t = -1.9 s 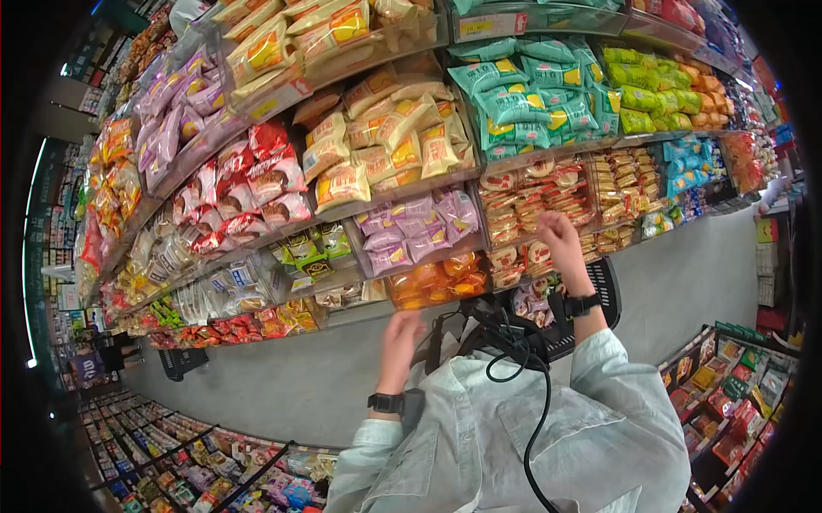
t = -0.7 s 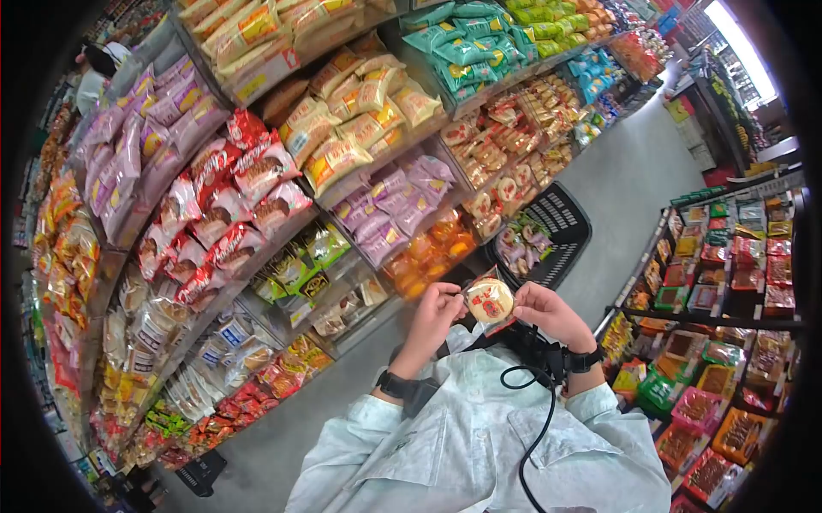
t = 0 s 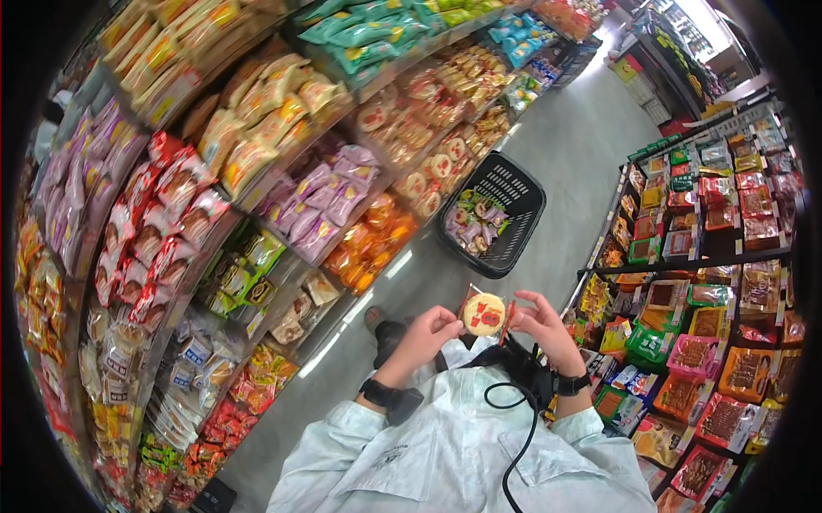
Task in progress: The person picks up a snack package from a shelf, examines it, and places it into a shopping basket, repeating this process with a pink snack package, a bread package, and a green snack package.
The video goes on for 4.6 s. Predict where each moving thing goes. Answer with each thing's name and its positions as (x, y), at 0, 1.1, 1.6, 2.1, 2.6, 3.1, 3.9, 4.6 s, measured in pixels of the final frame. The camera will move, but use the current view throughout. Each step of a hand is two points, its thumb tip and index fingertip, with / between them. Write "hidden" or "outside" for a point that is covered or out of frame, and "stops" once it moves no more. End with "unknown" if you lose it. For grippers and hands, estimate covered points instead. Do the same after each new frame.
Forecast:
pinkish-purple snack packet: hidden hidden hidden hidden hidden (335, 190) (329, 192) (388, 324)
left hand: (458, 323)/(457, 323) (557, 303)/(555, 298) (493, 350)/(492, 342) (375, 384)/(379, 378) (341, 327)/(343, 321) (345, 259)/(341, 255) (329, 209)/(317, 209) (359, 335)/(371, 337)
right hand: (518, 315)/(515, 294) (591, 277)/(584, 272) (548, 307)/(541, 301) (457, 340)/(448, 332) (374, 237)/(368, 235) (344, 180)/(337, 175) (345, 176)/(340, 173) (406, 304)/(411, 305)

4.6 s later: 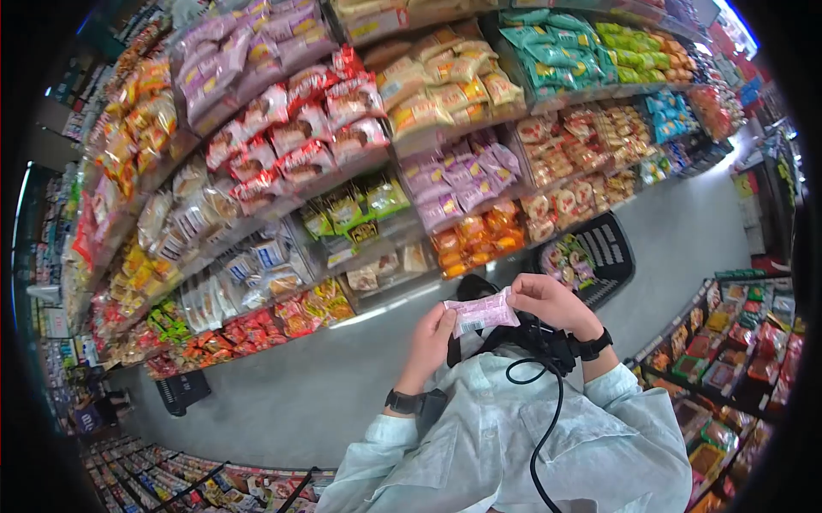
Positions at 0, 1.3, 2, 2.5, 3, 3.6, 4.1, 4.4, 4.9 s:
pinkish-purple snack packet: hidden hidden hidden hidden hidden (437, 171) (443, 166) (451, 207) (497, 343)
left hand: (451, 309)/(458, 317) (648, 378)/(644, 373) (546, 375)/(545, 368) (447, 370)/(452, 366) (429, 303)/(431, 298) (429, 169)/(420, 167) (438, 180)/(424, 174) (429, 223)/(423, 219) (469, 349)/(468, 348)
right hand: (508, 301)/(511, 304) (662, 367)/(660, 358) (602, 356)/(598, 344) (535, 355)/(529, 343) (491, 258)/(483, 250) (449, 159)/(441, 159) (474, 164)/(465, 164) (487, 210)/(477, 209) (521, 350)/(526, 344)

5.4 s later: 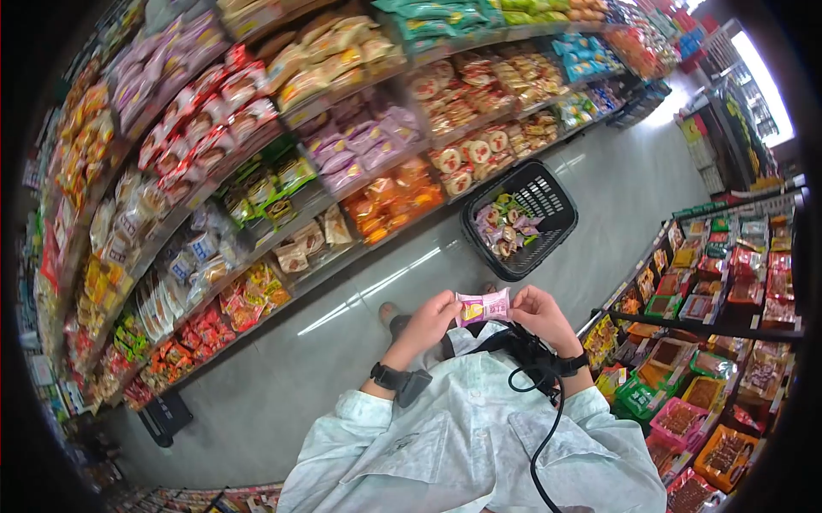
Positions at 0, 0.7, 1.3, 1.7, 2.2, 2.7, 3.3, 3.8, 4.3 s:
pinkish-purple snack packet: hidden hidden hidden hidden (395, 130) (395, 130) (396, 118) (387, 216) (431, 299)
left hand: (460, 302)/(453, 313) (580, 271)/(578, 272) (539, 287)/(540, 286) (448, 291)/(451, 291) (396, 282)/(402, 283) (364, 206)/(369, 206) (389, 162)/(388, 163) (375, 221)/(372, 212) (419, 322)/(419, 317)
right hand: (510, 314)/(516, 308) (618, 268)/(616, 262) (578, 266)/(574, 261) (500, 302)/(489, 294) (450, 264)/(438, 255) (406, 139)/(407, 124) (411, 117)/(406, 116) (401, 198)/(390, 189) (442, 300)/(443, 287)

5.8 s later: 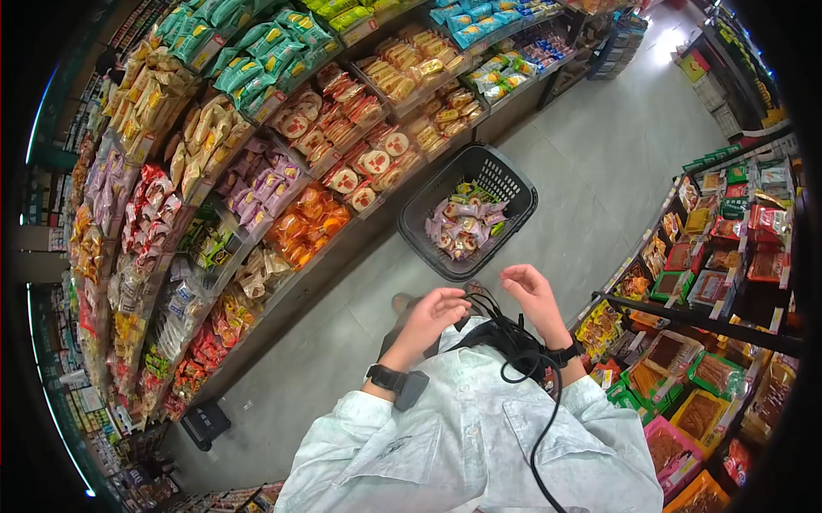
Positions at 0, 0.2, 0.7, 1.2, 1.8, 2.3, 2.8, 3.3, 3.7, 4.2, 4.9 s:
pinkish-purple snack packet: hidden hidden hidden hidden hidden hidden (243, 207) (228, 223) (241, 311) (277, 334) hidden
left hand: (461, 308)/(463, 293) (473, 312)/(473, 301) (426, 336)/(431, 327) (305, 355)/(315, 351) (270, 329)/(278, 325) (233, 238)/(234, 234) (240, 214)/(243, 216) (221, 246)/(229, 241) (235, 311)/(249, 315) (261, 340)/(274, 332) (417, 296)/(425, 279)
right hand: (506, 283)/(505, 276) (510, 286)/(508, 279) (450, 300)/(450, 294) (336, 333)/(337, 327) (269, 286)/(270, 282) (250, 207)/(254, 202) (251, 203)/(255, 202) (233, 223)/(232, 210) (247, 324)/(239, 296) (293, 352)/(294, 332) (469, 280)/(469, 266)

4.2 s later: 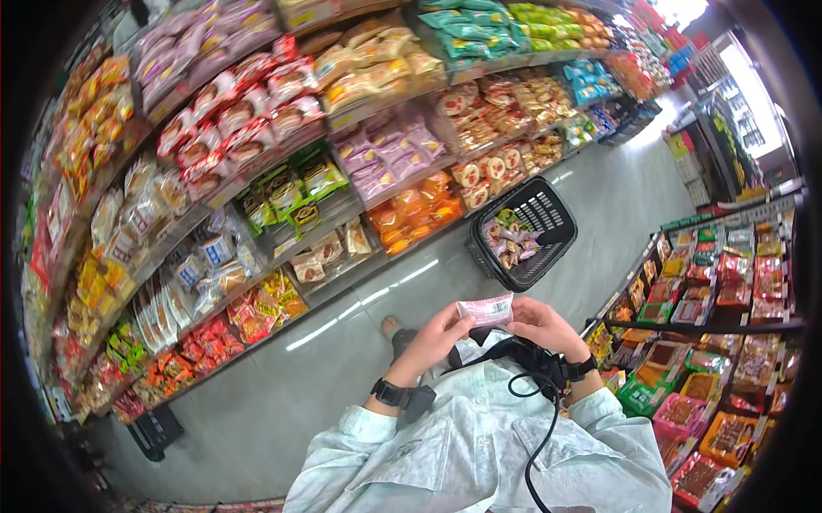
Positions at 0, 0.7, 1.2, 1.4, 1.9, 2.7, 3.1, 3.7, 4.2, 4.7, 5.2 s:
pinkish-purple snack packet: hidden hidden hidden hidden hidden hidden hidden (402, 158) (405, 150) (422, 235) (492, 294)
left hand: (472, 318)/(477, 309) (603, 276)/(598, 267) (574, 297)/(567, 292) (562, 314)/(554, 306) (419, 380)/(413, 371) (380, 306)/(379, 303) (416, 186)/(407, 187) (397, 163)/(380, 168) (403, 159)/(397, 154) (422, 252)/(414, 240) (486, 312)/(484, 293)
right hand: (510, 329)/(503, 308) (621, 270)/(618, 261) (593, 269)/(588, 263) (578, 275)/(574, 270) (472, 336)/(464, 327) (423, 238)/(417, 234) (433, 160)/(428, 156) (411, 141)/(405, 144) (420, 142)/(418, 145) (438, 220)/(435, 221) (511, 282)/(504, 280)

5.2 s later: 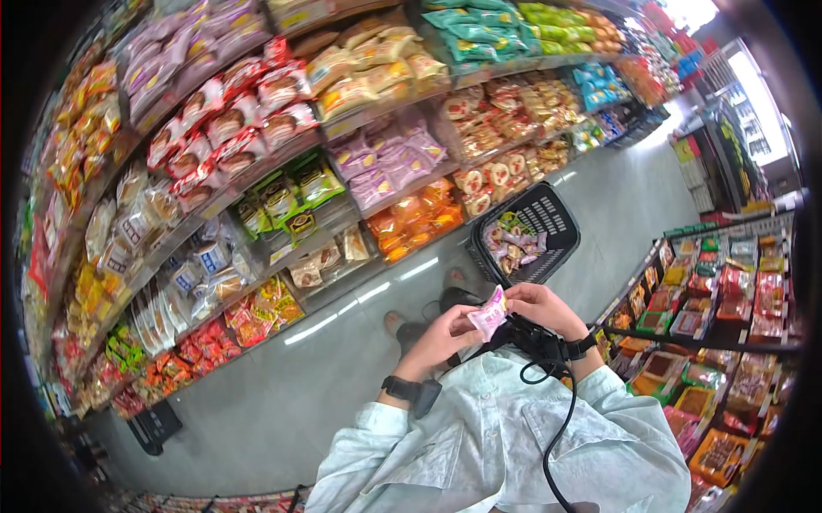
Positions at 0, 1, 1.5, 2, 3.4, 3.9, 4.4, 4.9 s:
pinkish-purple snack packet: hidden hidden hidden hidden (374, 182) (398, 179) (495, 295) (578, 278)
left hand: (482, 334)/(482, 313) (585, 295)/(578, 289) (556, 309)/(551, 306) (442, 321)/(447, 313) (380, 184)/(362, 188) (387, 198)/(375, 196) (479, 303)/(473, 303) (563, 290)/(552, 284)
right hand: (509, 303)/(502, 299) (612, 281)/(607, 276) (590, 280)/(584, 275) (551, 290)/(546, 285) (390, 176)/(384, 175) (418, 163)/(416, 160) (519, 290)/(519, 285) (601, 293)/(600, 283)

